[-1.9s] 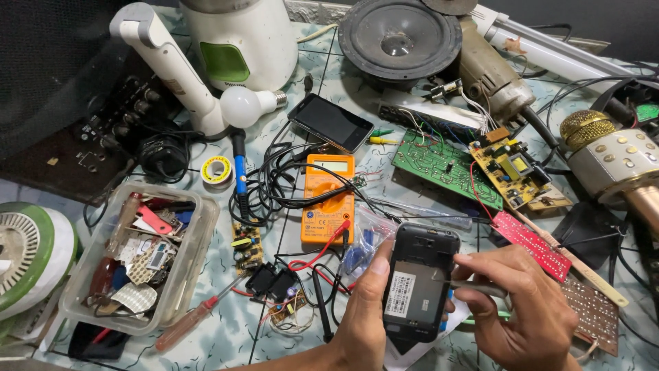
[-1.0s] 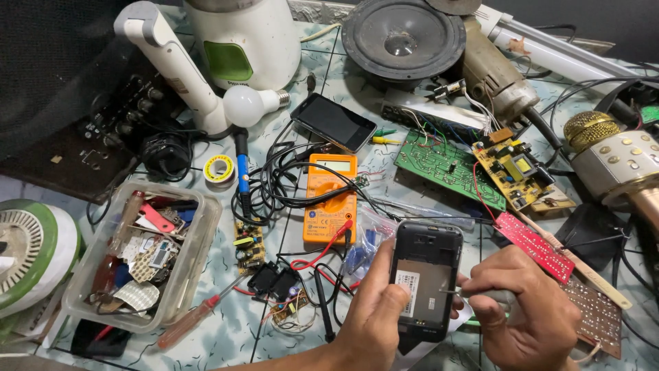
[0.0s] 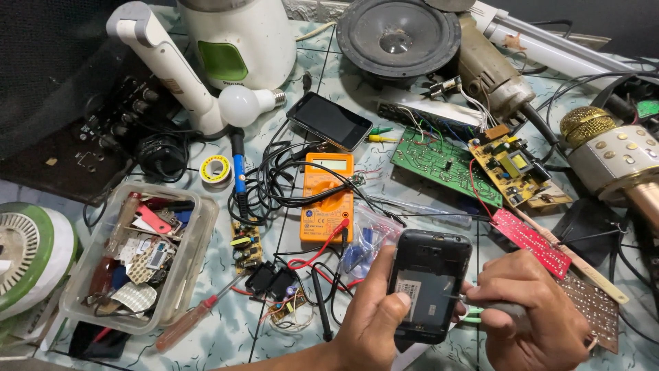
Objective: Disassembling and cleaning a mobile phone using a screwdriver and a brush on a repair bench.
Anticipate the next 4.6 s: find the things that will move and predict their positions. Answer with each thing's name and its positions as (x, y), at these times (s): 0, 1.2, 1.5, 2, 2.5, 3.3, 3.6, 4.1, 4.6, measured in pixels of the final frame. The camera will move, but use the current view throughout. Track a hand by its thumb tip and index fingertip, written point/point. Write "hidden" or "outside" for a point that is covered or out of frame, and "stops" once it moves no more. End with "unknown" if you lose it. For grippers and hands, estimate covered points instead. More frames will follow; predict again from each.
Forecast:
black phone with open back: (427, 286) (410, 269) (410, 270) (417, 278) (418, 280) (420, 284) (420, 284) (422, 287) (422, 292)
small gray-handled screwdriver: (488, 304) (451, 324) (451, 322) (475, 283) (472, 280) (472, 281) (472, 279) (466, 268) (454, 269)
left hand: (409, 290)/(438, 259) (396, 274)/(416, 240) (396, 273)/(416, 241) (399, 268)/(419, 237) (400, 260)/(407, 231) (407, 257)/(428, 243) (387, 244)/(432, 247) (398, 250)/(441, 226) (395, 252)/(445, 257)
right hand: (488, 317)/(474, 289) (438, 333)/(430, 315) (440, 331)/(432, 313) (470, 286)/(465, 269) (465, 285)/(459, 263) (465, 284)/(457, 264) (466, 283)/(458, 262) (465, 276)/(472, 257) (452, 270)/(455, 261)

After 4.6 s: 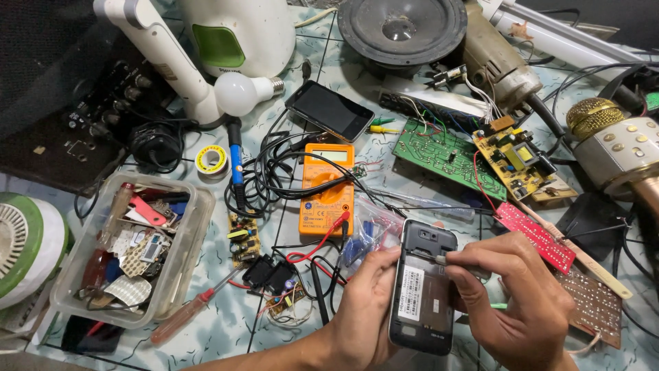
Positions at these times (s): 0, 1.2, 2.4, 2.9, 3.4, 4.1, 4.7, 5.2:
left hand: (397, 246)/(449, 252) (398, 246)/(443, 252) (398, 249)/(461, 286) (401, 253)/(461, 283) (400, 252)/(461, 285) (402, 259)/(457, 276) stops

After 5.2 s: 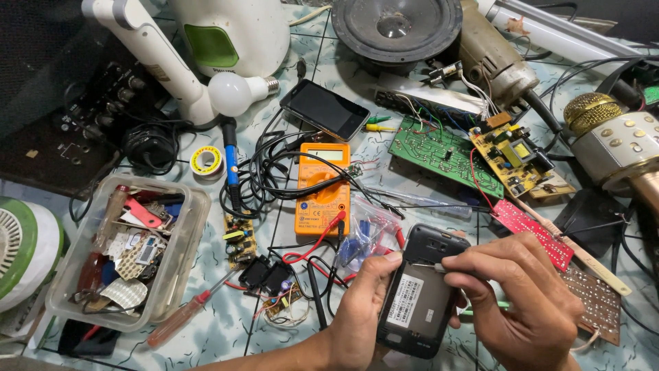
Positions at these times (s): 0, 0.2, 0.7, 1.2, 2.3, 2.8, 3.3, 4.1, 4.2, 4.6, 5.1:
small gray-handled screwdriver: (456, 270) (455, 271) (454, 275) (454, 280) (463, 274) (461, 274) (452, 283) (473, 286) (477, 286) (480, 296) (478, 282)
left hand: (395, 254)/(452, 273) (395, 254)/(452, 272) (395, 257)/(455, 276) (398, 257)/(455, 257) (383, 251)/(445, 255) (385, 254)/(439, 240) (389, 260)/(443, 236) (396, 259)/(448, 238) (402, 263)/(452, 243) (406, 268)/(454, 241) (403, 261)/(450, 245)
right hand: (454, 268)/(454, 262) (451, 270)/(454, 264) (447, 273)/(452, 268) (449, 280)/(447, 273) (462, 269)/(461, 264) (458, 273)/(459, 265) (450, 282)/(449, 273) (462, 288)/(451, 253) (428, 300)/(440, 254) (417, 285)/(437, 256) (425, 289)/(438, 235)

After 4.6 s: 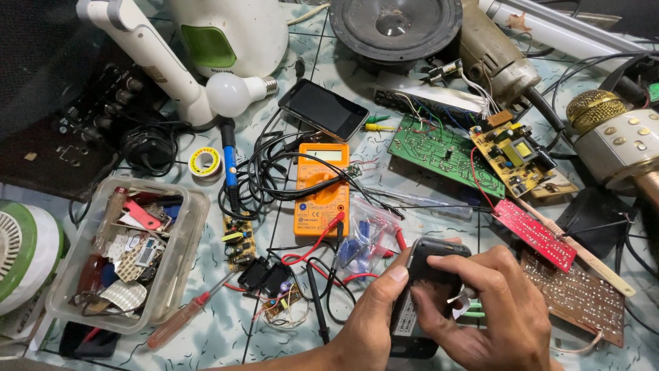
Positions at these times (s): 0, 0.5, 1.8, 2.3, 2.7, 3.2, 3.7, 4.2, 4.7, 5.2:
small gray-handled screwdriver: (480, 296) (478, 281) (471, 314) (471, 312) (478, 297) (470, 310) (465, 309) (472, 311) (459, 316) (461, 316)
left hand: (404, 268)/(453, 241) (402, 261)/(449, 244) (399, 261)/(448, 242) (398, 261)/(450, 248) (402, 268)/(451, 241) (400, 261)/(450, 248) stops
right hand: (416, 285)/(436, 255) (424, 288)/(437, 235) (424, 292)/(421, 272) (423, 290)/(424, 274) (416, 285)/(438, 262) (421, 283)/(423, 270) (419, 287)/(418, 275) (421, 279)/(424, 269) (413, 283)/(413, 269) (413, 291)/(414, 276)

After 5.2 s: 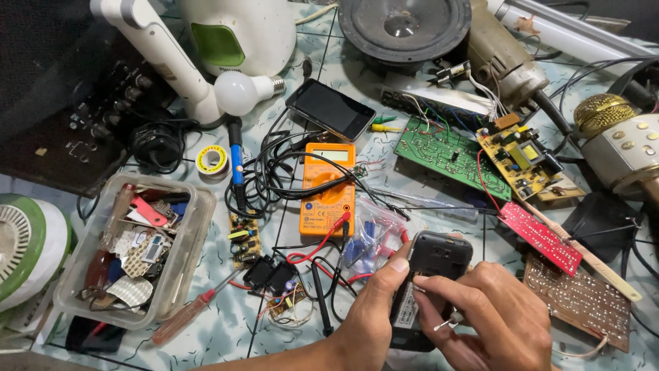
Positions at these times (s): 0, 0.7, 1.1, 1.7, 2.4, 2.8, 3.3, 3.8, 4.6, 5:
small gray-handled screwdriver: (467, 318) (495, 278) (499, 274) (496, 270) (491, 270) (491, 271) (490, 269) (489, 268) (489, 273) (488, 274)
left hand: (404, 258)/(454, 250) (428, 278)/(438, 240) (418, 271)/(444, 233) (411, 274)/(435, 221) (412, 278)/(434, 225) (415, 277)/(437, 225) (413, 282)/(438, 225) stops
right hand: (419, 292)/(421, 278) (454, 281)/(458, 235) (454, 278)/(463, 232) (444, 284)/(458, 233) (437, 287)/(455, 236) (435, 290)/(451, 236) (432, 292)/(449, 237) (431, 294)/(447, 235) (430, 290)/(446, 239) (429, 291)/(445, 241)

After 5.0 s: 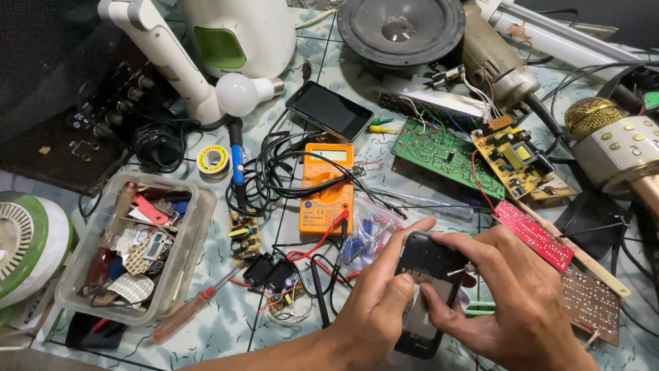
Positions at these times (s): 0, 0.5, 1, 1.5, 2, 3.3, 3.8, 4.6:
black phone with open back: (427, 294) (426, 295) (426, 294) (428, 297) (429, 299) (434, 296) (438, 297) (441, 301)
small gray-handled screwdriver: (482, 268) (480, 270) (481, 271) (485, 274) (488, 277) (521, 268) (531, 312) (522, 324)
left hand: (408, 276)/(433, 221) (407, 276)/(434, 221) (406, 273)/(437, 220) (407, 278)/(438, 224) (405, 282)/(437, 227) (433, 287)/(449, 259) (435, 308)/(460, 265) (439, 312)/(464, 269)
right hand: (425, 285)/(440, 237) (425, 285)/(442, 237) (425, 280)/(443, 239) (416, 285)/(446, 242) (421, 279)/(449, 244) (506, 256)/(511, 256) (528, 316)/(512, 296) (524, 325)/(504, 305)

